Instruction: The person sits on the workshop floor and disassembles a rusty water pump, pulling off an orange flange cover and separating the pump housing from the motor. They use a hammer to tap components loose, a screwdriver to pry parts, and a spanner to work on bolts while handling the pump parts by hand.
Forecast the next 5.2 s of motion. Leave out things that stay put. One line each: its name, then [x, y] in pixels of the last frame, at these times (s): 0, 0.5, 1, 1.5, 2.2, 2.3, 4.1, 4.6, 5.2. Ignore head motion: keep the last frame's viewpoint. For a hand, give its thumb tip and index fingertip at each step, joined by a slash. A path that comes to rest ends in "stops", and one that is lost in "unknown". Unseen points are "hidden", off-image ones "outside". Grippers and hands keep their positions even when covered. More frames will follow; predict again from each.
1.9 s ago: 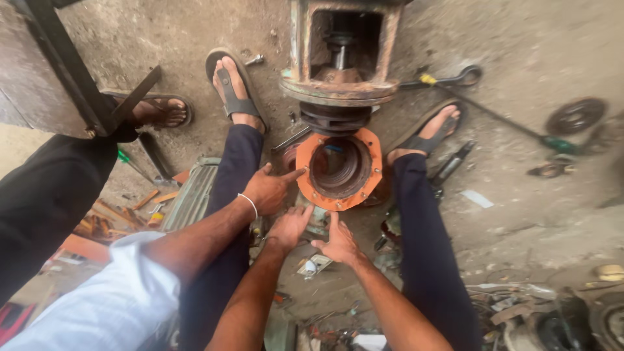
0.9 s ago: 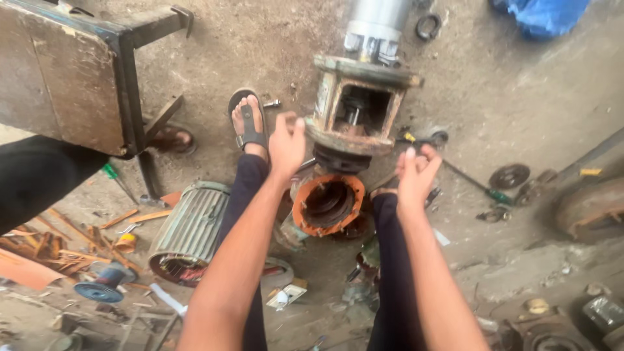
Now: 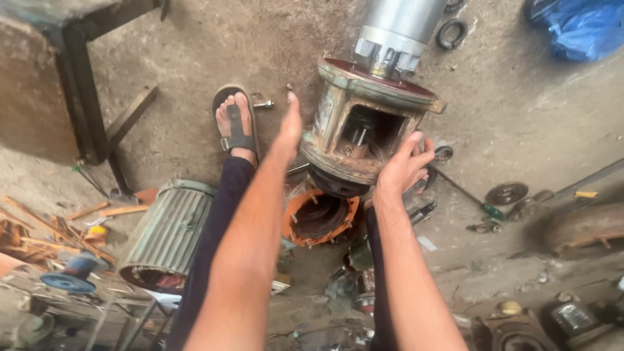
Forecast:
hammer with dark handle: [119, 178] [119, 178] [119, 178] [119, 178] hidden hidden [149, 192] [246, 300] [496, 349]
green-handled flat screwdriver: [87, 178] [87, 178] [87, 178] [87, 178] hidden hidden hidden outside [413, 223]
left hand: [287, 83]/[298, 95] [290, 97]/[298, 104] [236, 137]/[224, 129] [164, 275]/[154, 271] unknown
right hand: [416, 134]/[427, 137] [425, 133]/[425, 132] [429, 157]/[441, 150] [415, 176]/[426, 147] [80, 163]/[54, 157] [73, 161]/[45, 154] [180, 194]/[161, 174] [229, 277]/[255, 244] [473, 333]/[483, 303]

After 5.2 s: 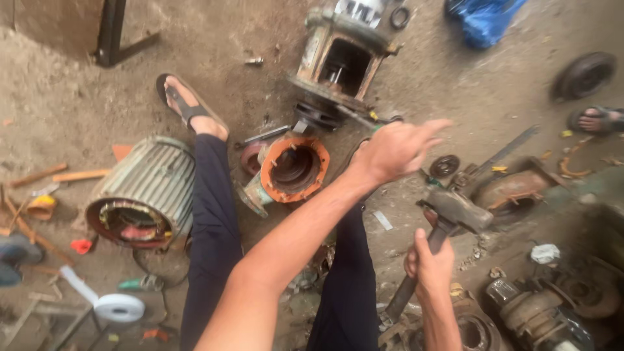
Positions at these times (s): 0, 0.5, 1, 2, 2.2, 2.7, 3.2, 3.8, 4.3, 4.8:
hammer with dark handle: [436, 239] [435, 232] [464, 219] [533, 189] [484, 180] [493, 194] [502, 231] [502, 241] [494, 236] [489, 238]
green-handled flat screwdriver: [371, 123] [379, 118] [407, 123] [405, 116] [402, 121] [395, 123] [390, 113] [382, 121] [393, 137] [420, 95]
left hand: [437, 143]/[447, 119] [460, 120]/[467, 88] [417, 136]/[434, 115] [408, 123]/[421, 99] [409, 126]/[422, 102] [405, 129]/[419, 106] [413, 111]/[414, 94] [402, 125]/[402, 111] [425, 134]/[427, 126] [430, 102]/[449, 70]
right hand: [418, 229]/[426, 213] [417, 227]/[424, 210] [440, 213]/[451, 190] [464, 186]/[486, 148] [450, 183]/[464, 151] [455, 196]/[461, 174] [465, 230]/[472, 203] [470, 238]/[473, 213] [460, 246]/[462, 221] [460, 240]/[461, 216]

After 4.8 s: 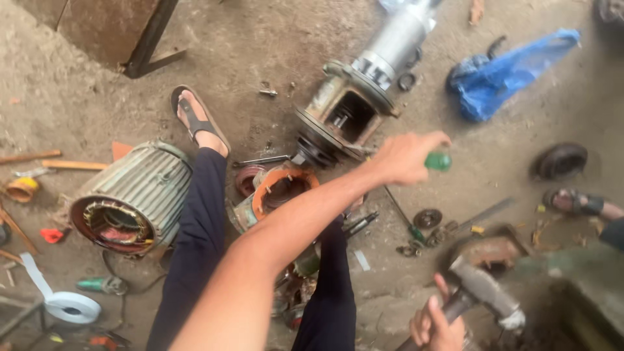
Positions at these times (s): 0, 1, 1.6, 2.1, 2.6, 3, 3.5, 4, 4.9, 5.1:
hammer with dark handle: [458, 302] [423, 312] [400, 177] [368, 143] [371, 217] [437, 302] [417, 323] [513, 350] [432, 309] [441, 318]
green-handled flat screwdriver: [414, 158] [331, 83] [360, 112] [352, 117] [344, 174] [304, 170] [391, 198] [392, 189] [379, 196] [382, 192]
left hand: [422, 169]/[443, 145] [355, 76]/[354, 77] [372, 114]/[387, 94] [359, 122]/[373, 87] [355, 174]/[368, 153] [336, 171]/[333, 154] [425, 219]/[428, 205] [425, 200]/[428, 190] [398, 208]/[412, 203] [417, 207]/[429, 194]
right hand: [432, 300]/[436, 276] [402, 301]/[411, 275] [395, 190]/[417, 176] [376, 162]/[384, 131] [368, 227]/[376, 203] [411, 296]/[419, 276] [389, 317]/[392, 299] [462, 327]/[475, 310] [405, 301]/[410, 284] [409, 310]/[415, 293]

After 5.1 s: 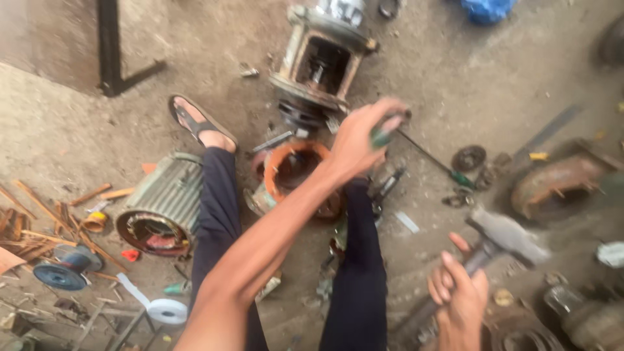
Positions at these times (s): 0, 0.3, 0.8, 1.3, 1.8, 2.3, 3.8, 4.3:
pump housing with rotor and impeller: [325, 54] [325, 54] [325, 54] [329, 69] [332, 65] [329, 59] [333, 70] [333, 70]
hammer with dark handle: [478, 258] [475, 255] [375, 155] [341, 151] stops
green-handled flat screwdriver: [375, 132] [394, 177] [225, 73] [242, 60] [242, 60] [242, 60] [242, 60] [243, 48]
left hand: [414, 136]/[422, 116] [421, 181]/[425, 138] [237, 58]/[211, 54] [269, 62]/[283, 75] [271, 69]/[279, 77] [265, 61]/[275, 68] [262, 95]/[271, 99] [251, 50]/[234, 33]
right hand: [445, 257]/[451, 238] [449, 246]/[452, 228] [370, 144]/[377, 146] [371, 123]/[385, 131] [397, 102]/[377, 106] [385, 102]/[373, 107] [380, 126]/[384, 129] [381, 147]/[391, 142]

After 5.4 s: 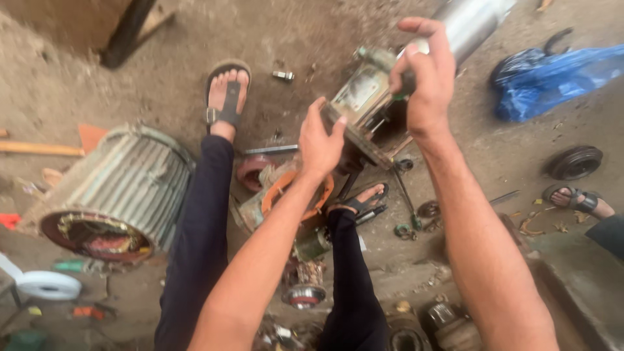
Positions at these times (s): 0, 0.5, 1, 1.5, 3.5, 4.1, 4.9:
pump housing with rotor and impeller: [390, 83] [396, 83] [404, 90] [401, 91] [385, 96] [411, 79] [402, 82]
green-handled flat screwdriver: [395, 96] [390, 103] [376, 116] hidden [422, 81] [421, 144] [421, 144]
left hand: [345, 116]/[322, 93] [376, 119]/[349, 80] [361, 126]/[351, 71] [363, 126]/[367, 95] [328, 116]/[309, 73] [315, 128]/[303, 128] [325, 134]/[314, 140]
right hand: [411, 49]/[402, 29] [401, 62]/[383, 52] [361, 76]/[350, 67] [351, 74]/[345, 70] [468, 13]/[463, 40] [467, 115]/[475, 108] [411, 61]/[425, 49]

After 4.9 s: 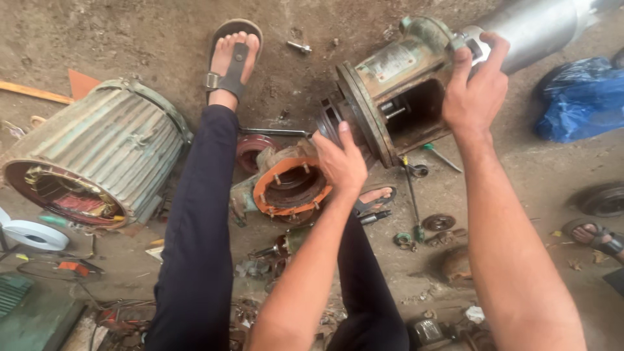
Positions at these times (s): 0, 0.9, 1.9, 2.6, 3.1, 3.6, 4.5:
pump housing with rotor and impeller: [437, 76] [418, 82] [426, 83] [421, 84] [390, 91] [393, 94] [310, 94]
left hand: [338, 123]/[325, 128] [310, 132]/[311, 141] [322, 111]/[308, 111] [328, 74]/[333, 97] [325, 68]/[329, 92] [299, 45]/[302, 60] [274, 24]/[292, 37]
right hand: [457, 48]/[476, 37] [420, 45]/[458, 21] [418, 54]/[452, 29] [420, 44]/[456, 24] [403, 33]/[425, 38] [474, 74]/[468, 85] [378, 123]/[352, 91]

